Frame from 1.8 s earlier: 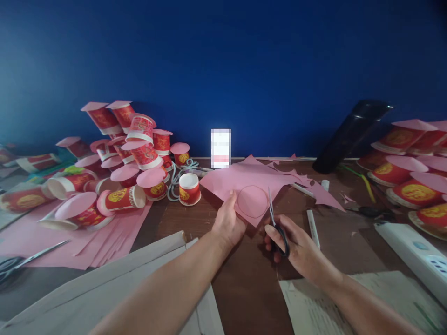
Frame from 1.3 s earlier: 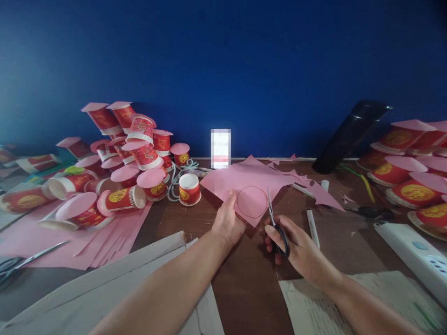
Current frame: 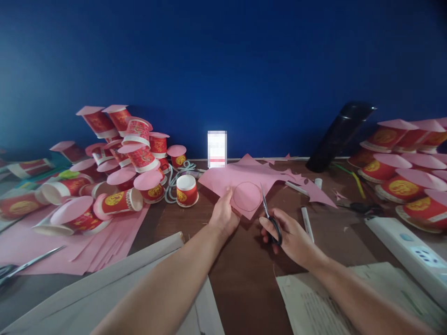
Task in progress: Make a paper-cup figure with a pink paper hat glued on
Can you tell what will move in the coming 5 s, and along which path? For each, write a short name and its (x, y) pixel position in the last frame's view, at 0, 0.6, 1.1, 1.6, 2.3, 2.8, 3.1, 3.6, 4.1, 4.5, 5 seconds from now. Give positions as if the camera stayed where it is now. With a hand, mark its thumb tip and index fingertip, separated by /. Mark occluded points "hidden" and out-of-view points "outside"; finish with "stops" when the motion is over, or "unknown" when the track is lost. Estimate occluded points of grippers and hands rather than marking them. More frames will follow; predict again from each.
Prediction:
pink paper sheet with a traced circle: (244, 181) (243, 169) (239, 170) (239, 171) stops
black-handled scissors: (269, 219) (255, 194) (256, 198) (257, 198) (258, 200) (259, 201) (260, 201) (261, 202) (262, 202) stops
left hand: (230, 186)/(238, 185) (242, 179)/(242, 180) (243, 181)/(242, 185) stops
right hand: (262, 218)/(261, 220) (247, 197)/(249, 199) (249, 201)/(249, 203) (250, 201)/(250, 205) (250, 203)/(251, 205) (251, 204)/(252, 206) (251, 206)/(253, 206) (252, 205)/(254, 207) (252, 205)/(254, 207) (253, 206)/(257, 208) (256, 205)/(259, 208)

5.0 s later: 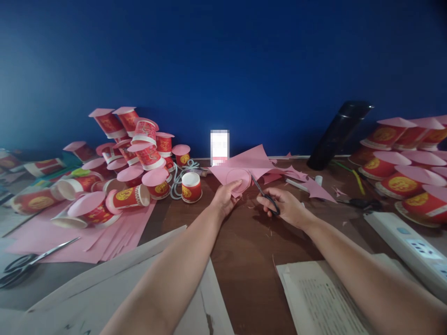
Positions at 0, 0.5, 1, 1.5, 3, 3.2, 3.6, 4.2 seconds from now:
pink paper sheet with a traced circle: (244, 167) (246, 167) (246, 169) (246, 171) (250, 174) (250, 174) stops
left hand: (243, 180)/(242, 180) (238, 176)/(238, 177) (229, 174)/(230, 174) (230, 178)/(229, 176) (234, 182)/(235, 179) stops
right hand: (258, 199)/(260, 202) (258, 203)/(260, 204) (260, 208)/(261, 204) (255, 209)/(259, 209) (252, 207)/(255, 209) (253, 207)/(254, 209) (254, 208)/(255, 208) (255, 208)/(258, 212)

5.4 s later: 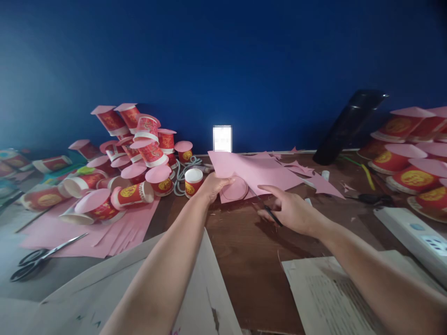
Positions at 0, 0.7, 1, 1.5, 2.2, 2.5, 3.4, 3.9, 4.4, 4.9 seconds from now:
pink paper sheet with a traced circle: (254, 172) (261, 177) (265, 180) (265, 177) (266, 178) (268, 180) (266, 178) (260, 175) (257, 172) (256, 170)
black-handled scissors: (268, 209) (267, 197) (265, 199) (265, 196) (265, 196) (265, 196) (266, 199) stops
right hand: (260, 212)/(259, 191) (261, 204)/(259, 205) (260, 205)/(257, 205) (260, 203)/(265, 209) (261, 201)/(266, 209) (261, 203)/(266, 210) (262, 209)/(263, 211) (261, 208)/(266, 214) stops

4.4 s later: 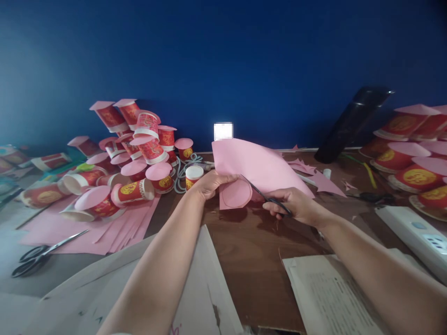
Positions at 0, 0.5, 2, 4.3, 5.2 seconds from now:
pink paper sheet with a traced circle: (258, 169) (257, 167) (275, 155) (298, 132) (310, 148)
black-handled scissors: (267, 198) (267, 199) (272, 185) (273, 189) (278, 185)
left hand: (239, 176)/(241, 170) (240, 178)/(241, 171) (253, 169)/(246, 179) (258, 157)/(253, 156) (254, 165)/(253, 168)
right hand: (263, 207)/(267, 212) (263, 208)/(269, 212) (264, 193)/(263, 192) (266, 201)/(263, 186) (272, 190)/(266, 185)

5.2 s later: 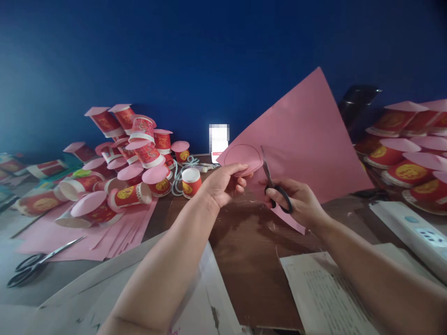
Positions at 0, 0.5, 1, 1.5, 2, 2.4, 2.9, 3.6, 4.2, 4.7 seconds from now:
pink paper sheet with a traced circle: (300, 147) (288, 175) (284, 178) (285, 177) (284, 176) (283, 176) stops
black-handled scissors: (272, 184) (263, 190) stops
left hand: (248, 165)/(247, 168) (244, 181)/(244, 182) (247, 183)/(243, 185) (249, 182)/(243, 186) (247, 182)/(243, 185) stops
right hand: (266, 190)/(261, 185) (257, 193)/(262, 203) (257, 193)/(261, 202) (259, 192)/(262, 203) (258, 192)/(262, 204) (258, 191)/(262, 204) (258, 192)/(264, 205) (260, 193)/(262, 203) stops

